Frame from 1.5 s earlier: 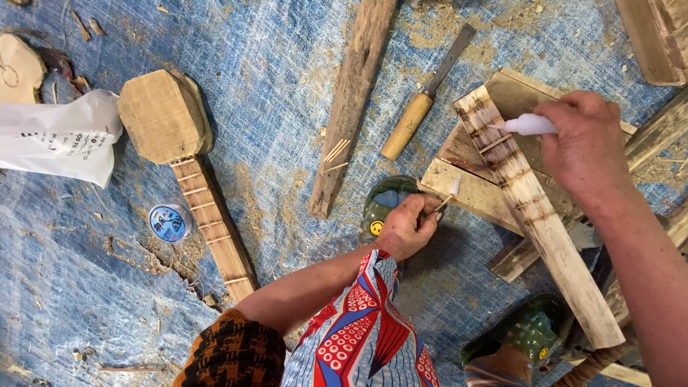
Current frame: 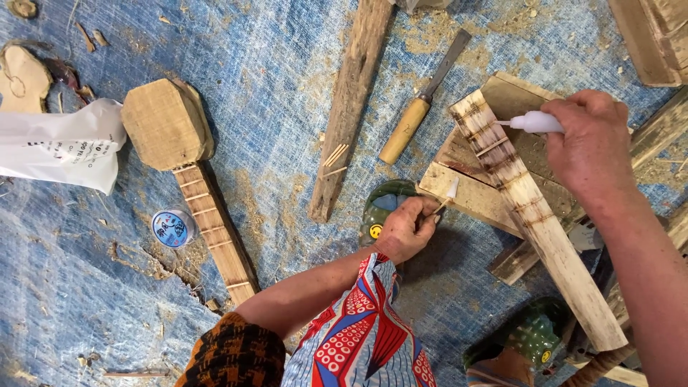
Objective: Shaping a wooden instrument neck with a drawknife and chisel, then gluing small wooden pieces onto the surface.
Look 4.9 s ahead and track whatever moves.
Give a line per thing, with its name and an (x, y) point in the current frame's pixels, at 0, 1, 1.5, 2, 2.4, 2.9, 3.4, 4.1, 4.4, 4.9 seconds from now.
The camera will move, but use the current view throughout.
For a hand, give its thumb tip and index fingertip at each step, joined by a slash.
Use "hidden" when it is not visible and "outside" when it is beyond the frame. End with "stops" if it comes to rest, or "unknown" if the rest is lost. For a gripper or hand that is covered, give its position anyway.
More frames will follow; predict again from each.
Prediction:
white plastic glue bottle: (537, 123) (536, 124) (603, 135) (604, 141) stops
small thin wooden fret stick: (441, 206) (447, 146) (461, 140) (475, 140) (485, 140) (488, 134) (488, 131) (484, 130) stops
left hand: (433, 222)/(435, 212) (436, 171)/(436, 157) (455, 157)/(454, 143) (463, 159)/(465, 144) (472, 153)/(475, 141) (470, 150)/(475, 139) (456, 148)/(459, 145) stops
right hand: (553, 136)/(539, 111) (548, 135)/(535, 113) (581, 147)/(619, 131) (598, 170)/(623, 163) (507, 143)/(505, 139) (503, 128)/(504, 129) (515, 120)/(514, 119) (502, 126)/(502, 118) (502, 127)/(502, 118) (497, 123)/(500, 118)

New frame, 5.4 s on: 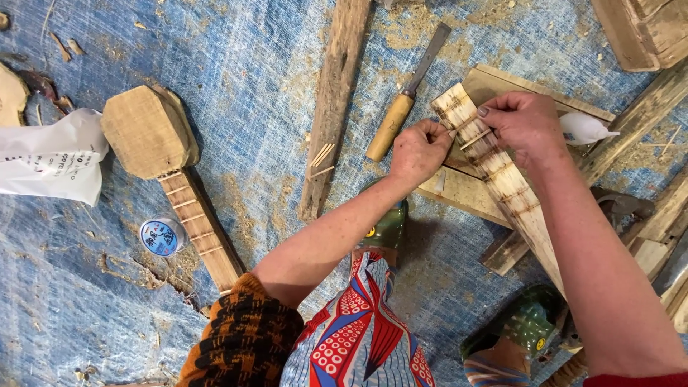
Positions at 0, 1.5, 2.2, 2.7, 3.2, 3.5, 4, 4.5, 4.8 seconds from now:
left hand: (444, 140)/(444, 144) (446, 139)/(446, 139) (447, 139)/(445, 138) (448, 138)/(446, 137) (447, 138)/(446, 137) (448, 136)/(445, 135) (437, 136)/(434, 127) stops
right hand: (480, 115)/(483, 110) (485, 117)/(484, 110) (486, 116)/(484, 110) (488, 116)/(486, 110) (488, 117)/(486, 110) (488, 117)/(487, 110) (499, 139)/(496, 116) (458, 134)/(487, 108) (456, 135)/(485, 109)

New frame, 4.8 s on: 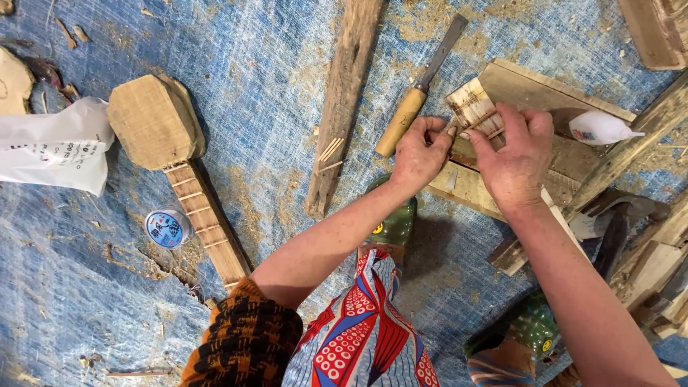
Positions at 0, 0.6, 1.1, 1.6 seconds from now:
left hand: (449, 134)/(444, 127) (452, 133)/(444, 129) (465, 119)/(446, 115) (478, 121)/(443, 111)

